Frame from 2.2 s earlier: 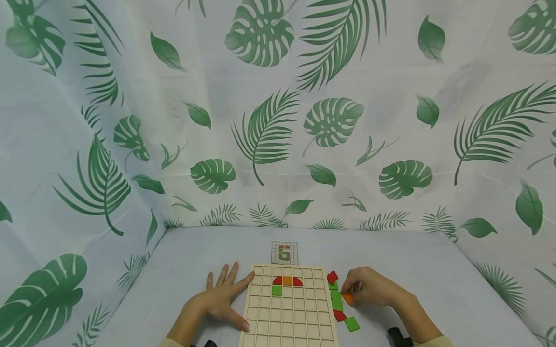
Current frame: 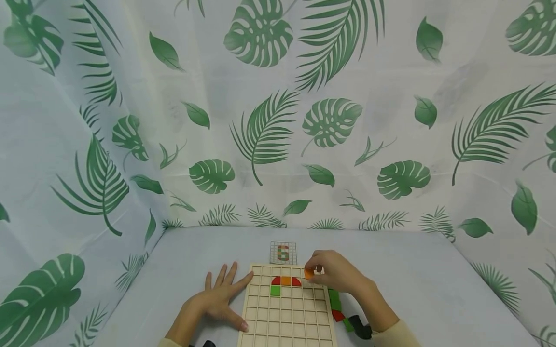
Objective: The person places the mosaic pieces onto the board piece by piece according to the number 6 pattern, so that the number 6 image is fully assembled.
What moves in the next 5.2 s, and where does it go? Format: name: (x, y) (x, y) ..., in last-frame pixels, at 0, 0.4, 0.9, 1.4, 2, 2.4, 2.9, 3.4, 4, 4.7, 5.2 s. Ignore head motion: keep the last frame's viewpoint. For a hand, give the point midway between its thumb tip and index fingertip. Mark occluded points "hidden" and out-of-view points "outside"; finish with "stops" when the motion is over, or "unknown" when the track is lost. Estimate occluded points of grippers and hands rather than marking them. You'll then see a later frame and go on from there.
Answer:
orange square tile: (309, 274) (289, 268) (282, 269) (279, 276) (275, 287) (275, 294) (276, 301) stops
right hand: (314, 275) (295, 271) (288, 271) (285, 280) (282, 288) (282, 295) (282, 302) (281, 304) (281, 304) (298, 285) (320, 276)

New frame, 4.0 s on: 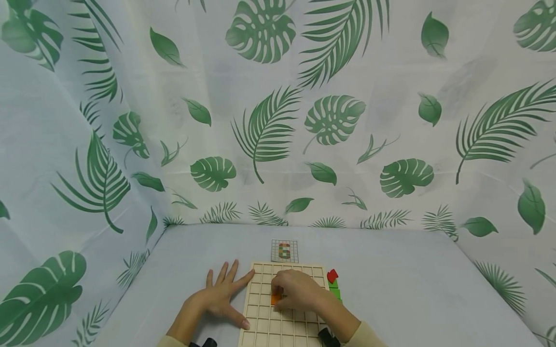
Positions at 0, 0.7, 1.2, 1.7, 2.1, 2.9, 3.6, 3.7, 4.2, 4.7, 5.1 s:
green square tile: (351, 323) (351, 323) (351, 323) (351, 323) (351, 323) (352, 315) (351, 305) (351, 305) (347, 292) (324, 277) (304, 275)
right hand: (283, 303) (299, 284) (322, 275) (336, 286) (350, 307) (361, 314) (359, 306) (359, 305) (352, 291) (330, 274) (311, 271)

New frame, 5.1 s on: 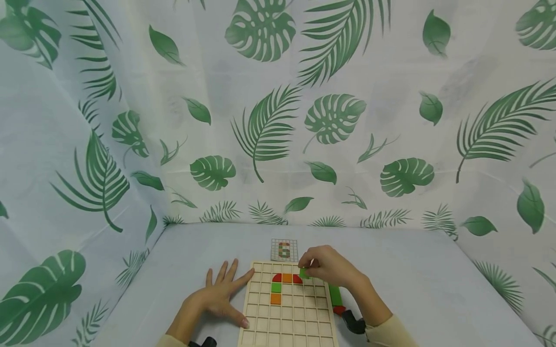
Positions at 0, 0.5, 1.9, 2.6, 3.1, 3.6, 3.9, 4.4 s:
green square tile: (304, 274) (291, 282) (287, 296) stops
right hand: (311, 270) (298, 279) (295, 292) (294, 299) (294, 301) (302, 287) (314, 282) (331, 286)

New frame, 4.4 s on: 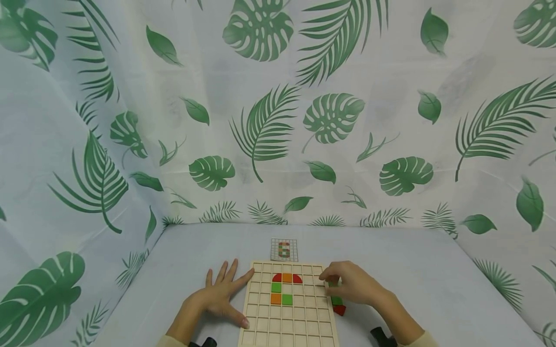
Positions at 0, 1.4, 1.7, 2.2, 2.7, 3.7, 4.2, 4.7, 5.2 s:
red quarter-circle tile: (340, 310) (339, 310) (339, 310) (343, 310) (345, 311) (338, 292) (318, 285) (300, 292) (298, 297)
right hand: (330, 286) (346, 310) (347, 312) (351, 313) (354, 313) (345, 294) (324, 284) (307, 291) (304, 294)

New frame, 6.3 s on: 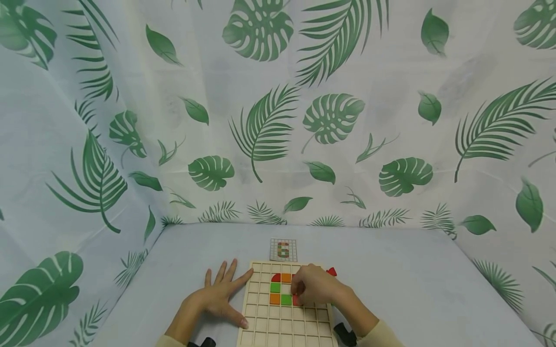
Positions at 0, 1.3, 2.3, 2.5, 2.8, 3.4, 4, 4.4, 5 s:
right hand: (304, 299) (313, 285) (343, 292) (343, 295) (342, 298) (343, 302) (346, 306) (347, 306) (343, 308)

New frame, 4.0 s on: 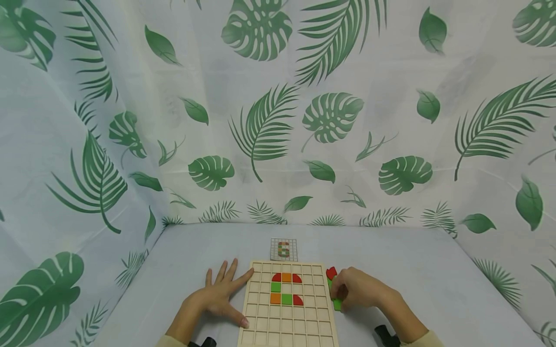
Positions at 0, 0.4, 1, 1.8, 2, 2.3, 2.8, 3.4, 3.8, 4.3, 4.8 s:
green square tile: (337, 305) (337, 306) (337, 306) (328, 295) (318, 289) (302, 283) (276, 291) (275, 303) (274, 306) (274, 310) (274, 311)
right hand: (346, 305) (348, 305) (343, 306) (331, 290) (323, 285) (308, 281) (284, 288) (283, 298) (280, 303) (282, 306) (282, 309)

